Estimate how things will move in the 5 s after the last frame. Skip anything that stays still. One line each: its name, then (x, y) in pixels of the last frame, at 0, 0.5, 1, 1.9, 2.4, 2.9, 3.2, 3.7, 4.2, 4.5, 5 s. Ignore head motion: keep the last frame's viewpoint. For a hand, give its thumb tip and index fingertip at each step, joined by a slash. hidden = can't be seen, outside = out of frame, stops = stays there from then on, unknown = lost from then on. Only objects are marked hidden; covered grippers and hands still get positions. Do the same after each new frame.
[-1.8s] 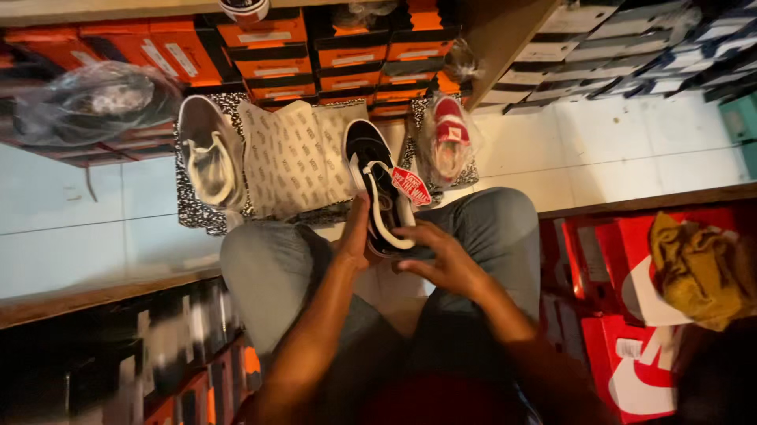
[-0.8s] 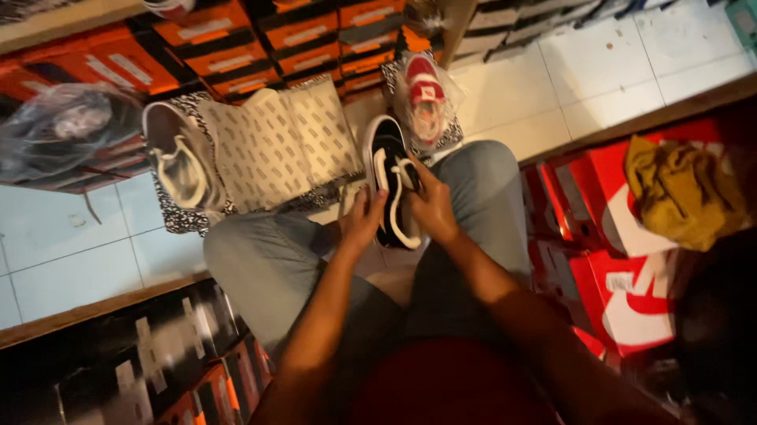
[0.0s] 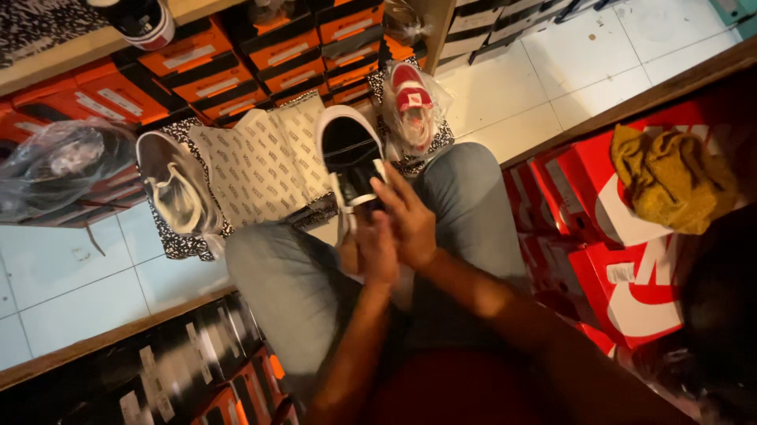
black and white sneaker with red tag: (355, 175) (396, 201) (440, 191) (366, 216) (348, 202) (353, 191) (358, 195) (340, 187) (312, 183) (301, 183) (336, 189)
yellow cloth: (673, 178) (673, 178) (673, 178) (673, 178) (673, 178) (453, 241) (399, 182) (393, 219) (384, 224) (443, 243) (473, 209)
left hand: (377, 210)/(373, 204) (340, 217)/(376, 206) (416, 278)/(414, 257) (364, 248)/(361, 225) (369, 238)/(363, 218) (376, 225)/(378, 253) (410, 247)/(404, 263) (383, 233)/(386, 236) (362, 238)/(368, 243) (338, 221)/(348, 220) (370, 240)/(373, 256)
right hand: (373, 221)/(377, 185) (413, 218)/(433, 178) (454, 202)/(451, 194) (459, 205)/(475, 165) (736, 181)/(729, 178) (473, 203)/(486, 176) (392, 190)/(398, 166) (402, 233)/(395, 217) (390, 243)/(386, 232) (443, 215)/(451, 225) (532, 150)/(499, 154)

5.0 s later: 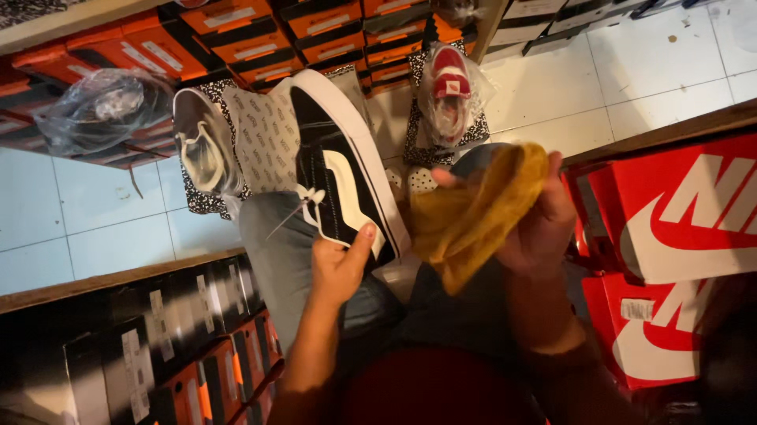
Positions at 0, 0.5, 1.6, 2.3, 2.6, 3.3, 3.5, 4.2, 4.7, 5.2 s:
black and white sneaker with red tag: (344, 171) (388, 188) (389, 196) (345, 186) (363, 199) (332, 177) (299, 180) (326, 176) (298, 180) (294, 179)
yellow cloth: (479, 216) (443, 181) (376, 115) (443, 237) (386, 162) (364, 210) (374, 255) (380, 206) (373, 215) (370, 214)
left hand: (370, 229)/(372, 245) (434, 258)/(419, 271) (426, 252)/(397, 284) (364, 232)/(368, 251) (390, 241)/(386, 260) (371, 243)/(367, 238) (321, 235)/(339, 232) (362, 234)/(364, 250) (336, 215)/(343, 218) (318, 218)/(321, 210)
right hand: (553, 162)/(514, 162) (463, 147)/(475, 131) (407, 146)/(376, 123) (457, 208)/(444, 207) (394, 180)/(397, 184) (371, 231)/(357, 212) (382, 275)/(366, 269) (375, 215)/(361, 207) (382, 237)/(369, 231) (390, 235)/(370, 225)

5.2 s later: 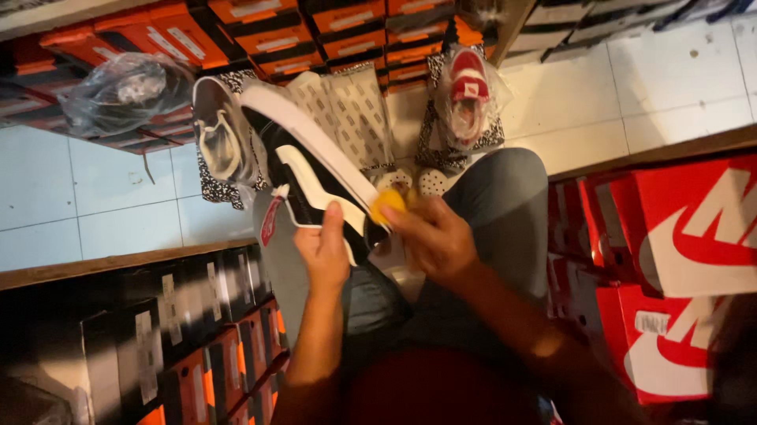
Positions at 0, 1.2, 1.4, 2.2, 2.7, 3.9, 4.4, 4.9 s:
black and white sneaker with red tag: (312, 171) (312, 246) (294, 235) (249, 210) (265, 195) (264, 186) (259, 184) (261, 165)
yellow cloth: (388, 209) (325, 220) (308, 209) (315, 198) (335, 227) (342, 238) (344, 206) (296, 181)
left hand: (334, 211)/(337, 203) (273, 225)/(313, 216) (241, 239)/(282, 209) (236, 208)/(235, 194) (256, 194)/(271, 187) (237, 163)/(258, 166) (242, 161)/(260, 167) (265, 152)/(273, 177)
right hand: (407, 231)/(388, 220) (316, 239)/(313, 223) (297, 215)/(300, 207) (299, 207)/(268, 186) (357, 237)/(328, 225) (361, 249)/(334, 243) (357, 237)/(329, 227) (319, 215)/(291, 189)

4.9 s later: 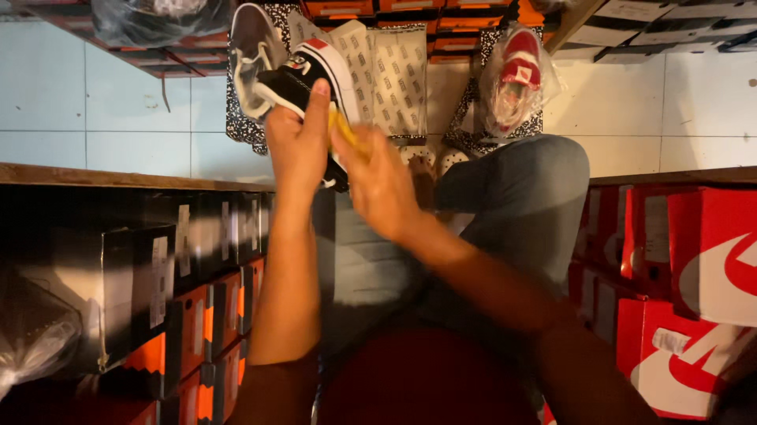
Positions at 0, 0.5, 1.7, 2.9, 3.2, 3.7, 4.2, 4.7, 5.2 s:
black and white sneaker with red tag: (315, 106) (318, 118) (316, 130) (315, 204) (311, 193) (310, 185) (384, 152) (402, 132) (390, 111)
yellow cloth: (345, 132) (386, 168) (408, 191) (383, 185) (409, 182) (379, 190) (452, 127) (456, 109) (444, 195)
left hand: (322, 93)/(324, 123) (307, 82)/(313, 110) (297, 119)/(295, 125) (350, 208)/(331, 219) (322, 185)/(309, 204) (312, 175)/(311, 184) (367, 164)/(360, 171) (378, 132)/(392, 138) (361, 123)/(387, 115)
right hand: (360, 173)/(339, 140) (370, 177)/(345, 157) (372, 200)/(389, 175) (389, 203)/(379, 192) (416, 199)/(411, 194) (378, 213)/(371, 187) (441, 176)/(437, 146) (457, 154)/(447, 112) (452, 209)/(430, 173)

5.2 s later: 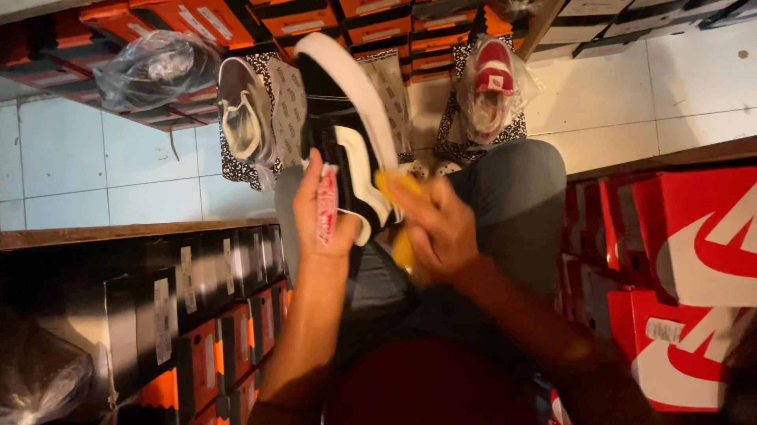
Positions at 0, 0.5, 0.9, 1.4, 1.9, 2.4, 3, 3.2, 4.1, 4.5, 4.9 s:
black and white sneaker with red tag: (347, 142) (329, 114) (323, 108) (318, 100) (364, 93) (356, 87) (347, 85) (329, 79) (304, 83) (301, 87) (293, 91)
yellow cloth: (402, 213) (401, 222) (407, 188) (403, 198) (420, 161) (407, 168) (408, 166) (403, 184) (387, 170) (385, 191) (383, 191)
left hand: (320, 156)/(345, 146) (274, 164)/(307, 134) (255, 152)/(298, 121) (250, 142)/(293, 108) (282, 172)/(330, 122) (273, 166)/(330, 117) (274, 174)/(323, 124) (255, 171)/(306, 122) (236, 205)/(282, 136) (230, 204)/(279, 126) (222, 201)/(277, 133)
right hand: (412, 225)/(386, 194) (408, 231)/(387, 200) (408, 220)/(387, 189) (411, 225)/(385, 200) (429, 188)/(407, 155) (419, 200)/(394, 172) (417, 197)/(391, 155) (410, 216)/(388, 175) (380, 209)/(372, 166) (389, 221)/(369, 183) (390, 218)/(368, 184)

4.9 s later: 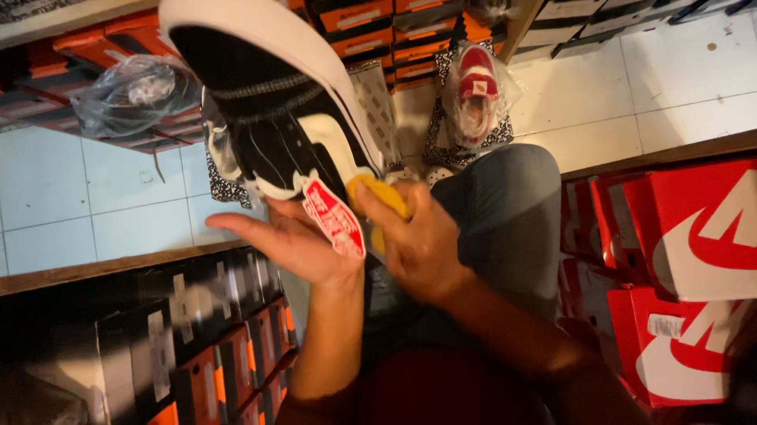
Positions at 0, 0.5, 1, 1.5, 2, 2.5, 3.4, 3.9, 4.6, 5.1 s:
black and white sneaker with red tag: (282, 109) (298, 123) (288, 132) (275, 124) outside outside outside outside outside hidden
yellow cloth: (378, 203) (401, 160) (402, 181) (406, 190) (426, 192) (423, 193) (419, 190) (424, 189) (426, 183) (477, 189)
black and white sneaker: outside outside outside outside outside outside outside outside outside (437, 163)
left hand: (216, 227)/(268, 153) (231, 186)/(283, 127) (230, 174)/(281, 131) (214, 157)/(257, 123) outside outside outside outside (250, 65)/(225, 50) (373, 209)/(374, 209)
right hand: (387, 230)/(364, 197) (414, 183)/(386, 149) (414, 210)/(382, 180) (417, 204)/(389, 176) (437, 168)/(425, 159) (431, 184)/(419, 172) (429, 176)/(415, 165) (436, 177)/(423, 167) (438, 170)/(428, 158) (535, 150)/(494, 133)

